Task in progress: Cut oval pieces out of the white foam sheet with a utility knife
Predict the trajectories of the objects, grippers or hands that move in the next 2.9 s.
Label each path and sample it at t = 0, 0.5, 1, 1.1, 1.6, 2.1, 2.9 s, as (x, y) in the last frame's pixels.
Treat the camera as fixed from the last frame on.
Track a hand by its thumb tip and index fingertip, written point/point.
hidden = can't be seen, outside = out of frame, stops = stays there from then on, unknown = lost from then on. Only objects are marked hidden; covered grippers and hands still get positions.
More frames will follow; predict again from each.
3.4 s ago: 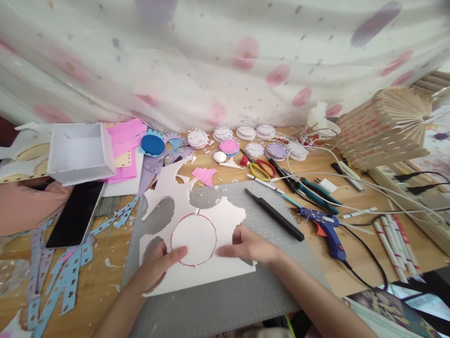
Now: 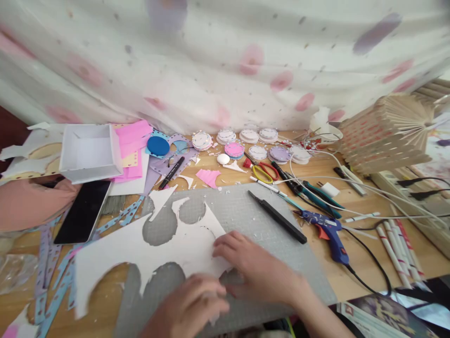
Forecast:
black utility knife: (279, 218) (271, 212) (280, 234) (292, 236) (255, 263) (245, 271) (241, 278)
left hand: (207, 321)/(225, 299) (216, 276)/(221, 239) (222, 265)/(223, 231) (222, 265)/(225, 231) (224, 266)/(214, 228) (228, 270)/(211, 228) (227, 266)/(212, 227)
right hand: (227, 276)/(217, 259) (272, 218)/(267, 211) (279, 216)/(267, 202) (274, 222)/(264, 205) (235, 247)/(231, 228) (234, 263)/(225, 246) (231, 267)/(223, 253)

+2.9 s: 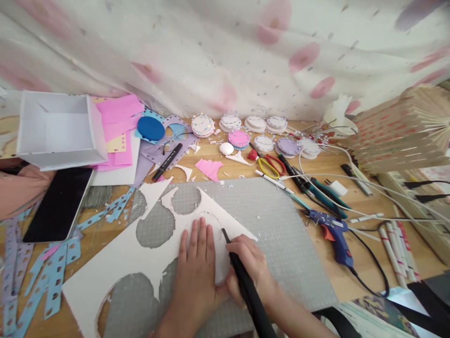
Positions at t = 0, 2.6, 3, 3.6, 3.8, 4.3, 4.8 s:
white foam sheet with cut-out holes: (149, 260) (198, 245) (201, 265) (206, 265) (211, 277) (212, 277) (197, 275)
black utility knife: (247, 289) (292, 216) stops
left hand: (228, 268)/(213, 226) (167, 199)/(165, 203) (181, 212)/(184, 222) (209, 255)/(200, 257) (214, 265)/(210, 263) (211, 259)/(205, 263) (216, 258)/(216, 239)
right hand: (235, 273)/(227, 260) (264, 189)/(228, 224) (234, 221)/(225, 219) (236, 226)/(224, 220) (235, 224)/(227, 228) (240, 217)/(236, 208) (220, 243)/(224, 227)

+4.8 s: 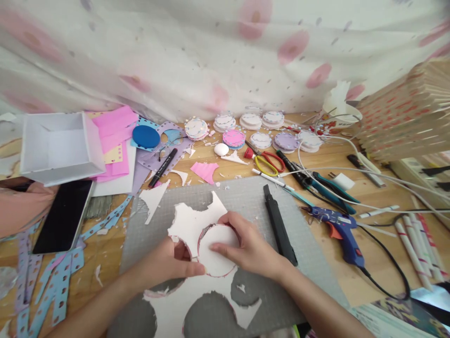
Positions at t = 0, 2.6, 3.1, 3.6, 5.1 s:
white foam sheet with cut-out holes: (190, 282) (116, 302) (98, 268) (189, 270) (96, 261)
white foam oval piece: (217, 250) (219, 265) (246, 227) (273, 231) (271, 235)
left hand: (208, 264)/(210, 244) (188, 255)/(195, 254) (166, 257)/(179, 250) (167, 243)/(172, 220) (123, 301)/(181, 283)
right hand: (213, 247)/(218, 231) (228, 262)/(231, 248) (247, 218)/(249, 216) (277, 230)/(278, 225) (273, 233)/(273, 227)

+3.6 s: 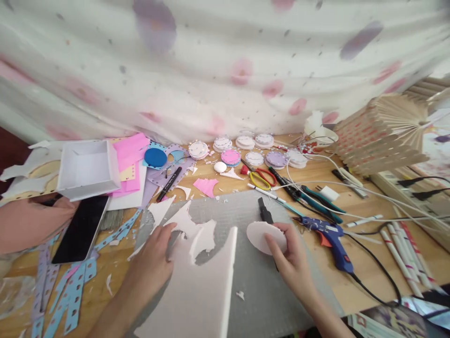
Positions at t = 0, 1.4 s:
white foam sheet with cut-out holes: (193, 277) (123, 257)
left hand: (174, 250)/(178, 230) (142, 291)/(187, 282)

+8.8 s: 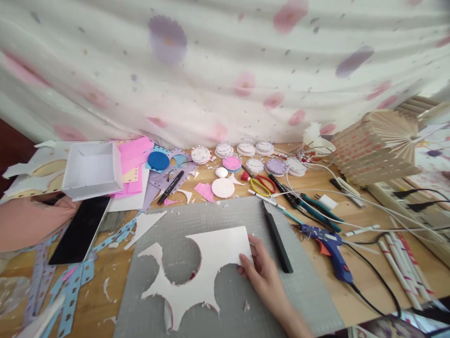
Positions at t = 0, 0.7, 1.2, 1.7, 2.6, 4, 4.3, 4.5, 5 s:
black utility knife: (277, 238) (275, 233) (255, 227) (246, 215) (248, 206) stops
white marker pen: (266, 199) (266, 199) (266, 199) (266, 199) (240, 234) (343, 259) (329, 269) (324, 269) (254, 228)
right hand: (242, 253)/(242, 237) (273, 242)/(276, 229) (260, 234)/(257, 227) (260, 230)/(247, 212) (250, 236)/(248, 235) (320, 224)/(324, 243) (292, 240)/(296, 243) (290, 244)/(296, 242) (233, 214)/(236, 218)

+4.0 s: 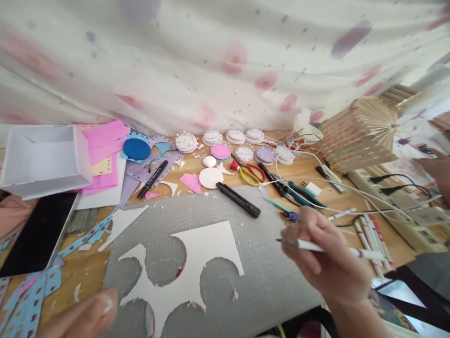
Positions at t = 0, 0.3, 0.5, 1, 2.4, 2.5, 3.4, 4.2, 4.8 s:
white foam sheet with cut-out holes: (188, 272) (189, 271) (190, 267) (188, 265) (188, 262) (188, 262) (189, 268) stops
white marker pen: (330, 249) (321, 264) (316, 262) (241, 218) (255, 204) (246, 203) (232, 220) (224, 225) (223, 229)
right hand: (315, 218)/(318, 238) (289, 243)/(292, 244) (286, 247)/(291, 242) (221, 208)/(225, 212) (227, 191)/(232, 195) (219, 198)/(227, 203) (210, 212)/(219, 219) (202, 219)/(212, 227) (203, 229)/(213, 233)

